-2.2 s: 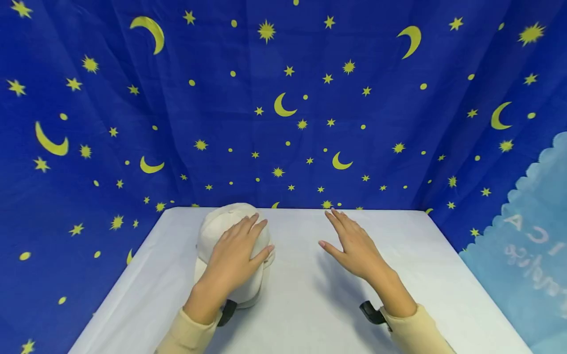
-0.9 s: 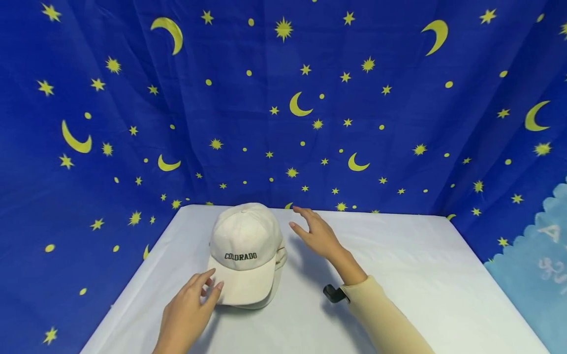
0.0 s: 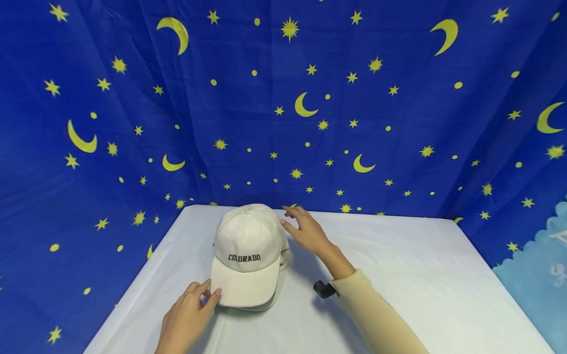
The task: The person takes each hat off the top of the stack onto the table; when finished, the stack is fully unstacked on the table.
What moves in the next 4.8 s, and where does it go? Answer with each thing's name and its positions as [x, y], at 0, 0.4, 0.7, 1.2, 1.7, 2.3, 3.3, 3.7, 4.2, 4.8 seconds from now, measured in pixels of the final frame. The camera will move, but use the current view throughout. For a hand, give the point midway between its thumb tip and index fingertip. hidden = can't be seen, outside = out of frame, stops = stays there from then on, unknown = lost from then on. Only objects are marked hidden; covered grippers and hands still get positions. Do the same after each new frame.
white COLORADO baseball cap: [247, 254] [247, 254] [247, 254] [248, 252] [247, 252] [247, 249] [248, 238] [255, 236] [272, 238] [295, 242]
left hand: [213, 287] [214, 288] [215, 287] [213, 286] [214, 288] [214, 286] [216, 275] [225, 274] [242, 276] [263, 276]
right hand: [279, 214] [273, 218] [273, 221] [273, 223] [273, 219] [273, 214] [275, 200] [283, 196] [302, 196] [327, 200]

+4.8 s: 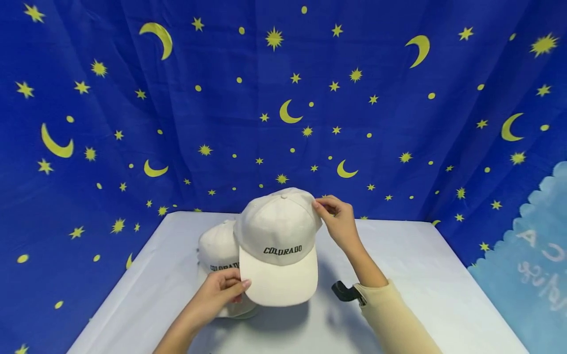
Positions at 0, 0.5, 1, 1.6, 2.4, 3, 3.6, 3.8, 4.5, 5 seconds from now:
white COLORADO baseball cap: [279, 245] [292, 245] [301, 247] [311, 247] [324, 249] [335, 252] [344, 256] [347, 256] [358, 260] [364, 262]
left hand: [248, 282] [261, 285] [270, 284] [278, 282] [290, 283] [302, 286] [311, 290] [315, 291] [326, 293] [334, 293]
right hand: [311, 204] [323, 204] [333, 207] [344, 209] [359, 211] [370, 214] [379, 218] [383, 219] [394, 223] [401, 226]

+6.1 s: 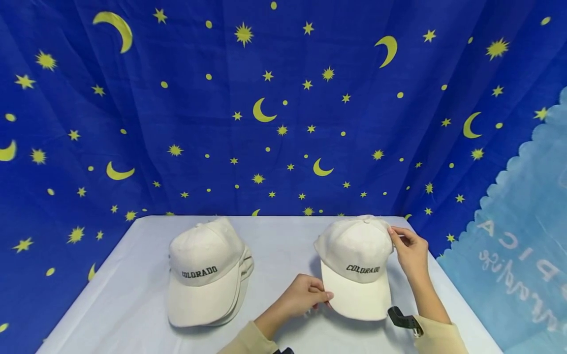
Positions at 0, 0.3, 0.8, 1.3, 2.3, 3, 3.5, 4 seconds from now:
white COLORADO baseball cap: [357, 265] [360, 266] [366, 267] [374, 269] [384, 271] [394, 273] stops
left hand: [330, 298] [334, 297] [340, 297] [347, 299] [358, 301] [369, 306] [372, 306] [374, 305]
right hand: [389, 229] [393, 229] [398, 232] [406, 235] [417, 237] [425, 238] stops

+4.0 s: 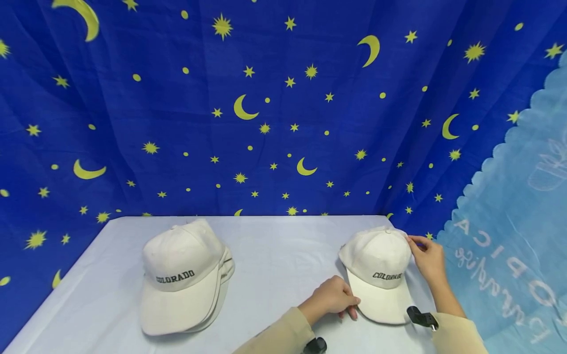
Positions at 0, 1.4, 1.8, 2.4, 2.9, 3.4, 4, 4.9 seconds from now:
white COLORADO baseball cap: [379, 272] [385, 272] [387, 272] [392, 275] stops
left hand: [355, 305] [364, 306] [367, 306] [374, 311] stops
right hand: [407, 238] [411, 240] [413, 239] [419, 242] [419, 244] [417, 245] stops

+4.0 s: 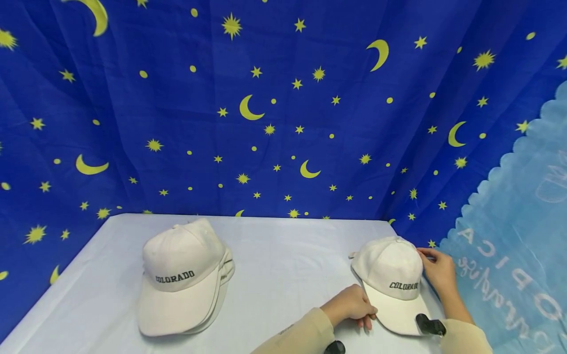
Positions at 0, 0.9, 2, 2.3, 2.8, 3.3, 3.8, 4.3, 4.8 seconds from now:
left hand: [373, 317] [373, 318] [379, 324] [377, 322] [371, 315] [365, 309] [354, 302] [345, 302] [335, 299]
right hand: [417, 252] [418, 253] [422, 250] [420, 248] [412, 244] [403, 237] [387, 232] [378, 228] [362, 226]

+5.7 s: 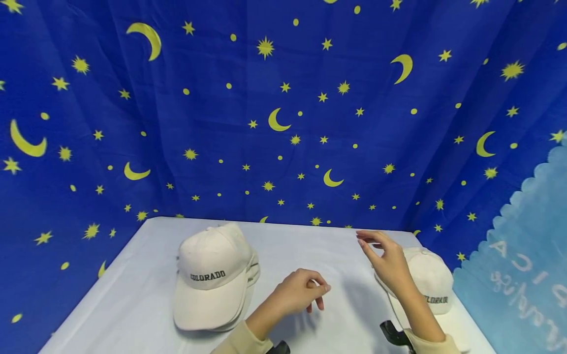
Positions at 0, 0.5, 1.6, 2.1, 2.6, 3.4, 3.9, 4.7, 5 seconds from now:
left hand: [330, 291] [317, 290] [289, 291] [276, 289] [261, 288] [220, 298] [199, 307] [180, 314] [176, 311]
right hand: [357, 236] [347, 236] [321, 237] [309, 239] [290, 240] [265, 244] [261, 240] [247, 249] [246, 251]

